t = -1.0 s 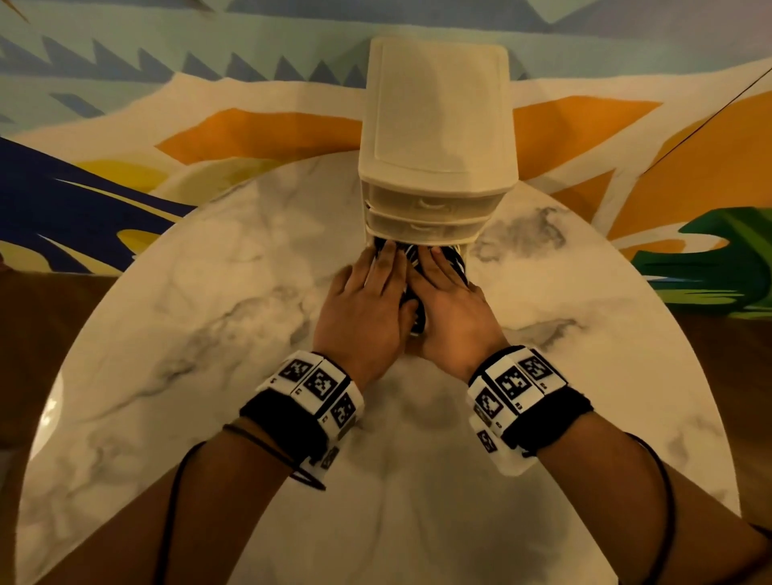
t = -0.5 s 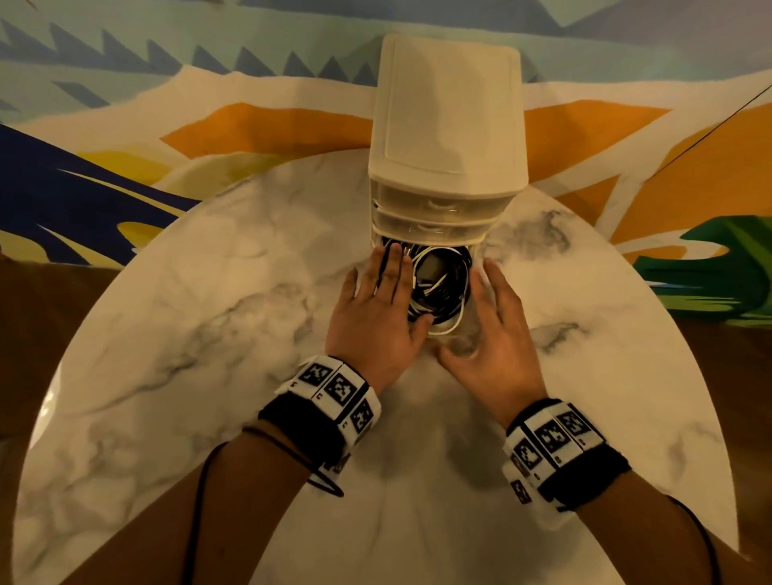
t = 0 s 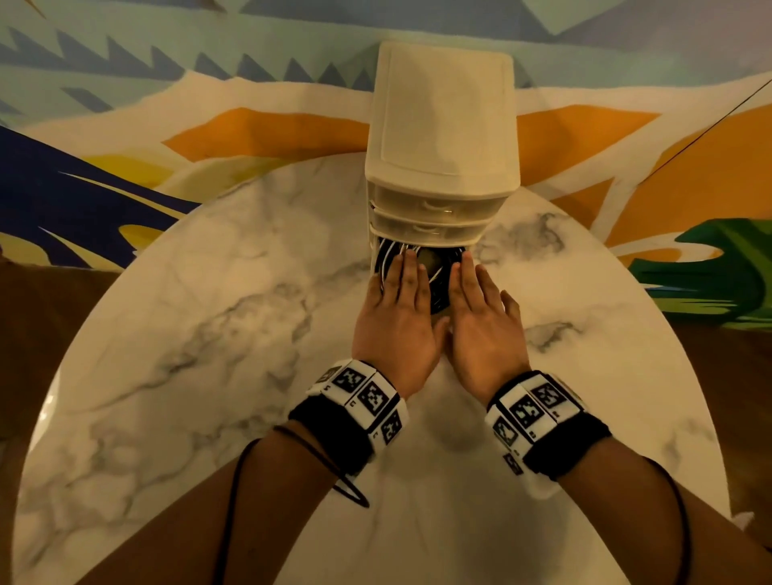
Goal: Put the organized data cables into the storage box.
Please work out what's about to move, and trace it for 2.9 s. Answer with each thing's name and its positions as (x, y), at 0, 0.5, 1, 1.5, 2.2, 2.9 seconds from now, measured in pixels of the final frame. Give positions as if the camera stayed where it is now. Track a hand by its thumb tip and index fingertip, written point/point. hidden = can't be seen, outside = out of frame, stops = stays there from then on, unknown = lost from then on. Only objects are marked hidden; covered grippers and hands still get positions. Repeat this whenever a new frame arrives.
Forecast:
clear plastic drawer: (425, 289) (425, 276) (426, 272) (426, 257) (422, 261) (420, 260)
coiled black and white cables: (428, 273) (426, 264) (426, 261) (431, 253) (421, 252) (419, 252)
left hand: (447, 309)/(418, 259) (434, 306)/(427, 257) (402, 300)/(417, 275) (401, 274)/(401, 251) (417, 328)/(430, 283) (389, 307)/(385, 287)
right hand: (442, 313)/(459, 263) (439, 307)/(451, 261) (438, 307)/(446, 270) (429, 268)/(453, 260) (452, 274)/(447, 267) (455, 296)/(454, 304)

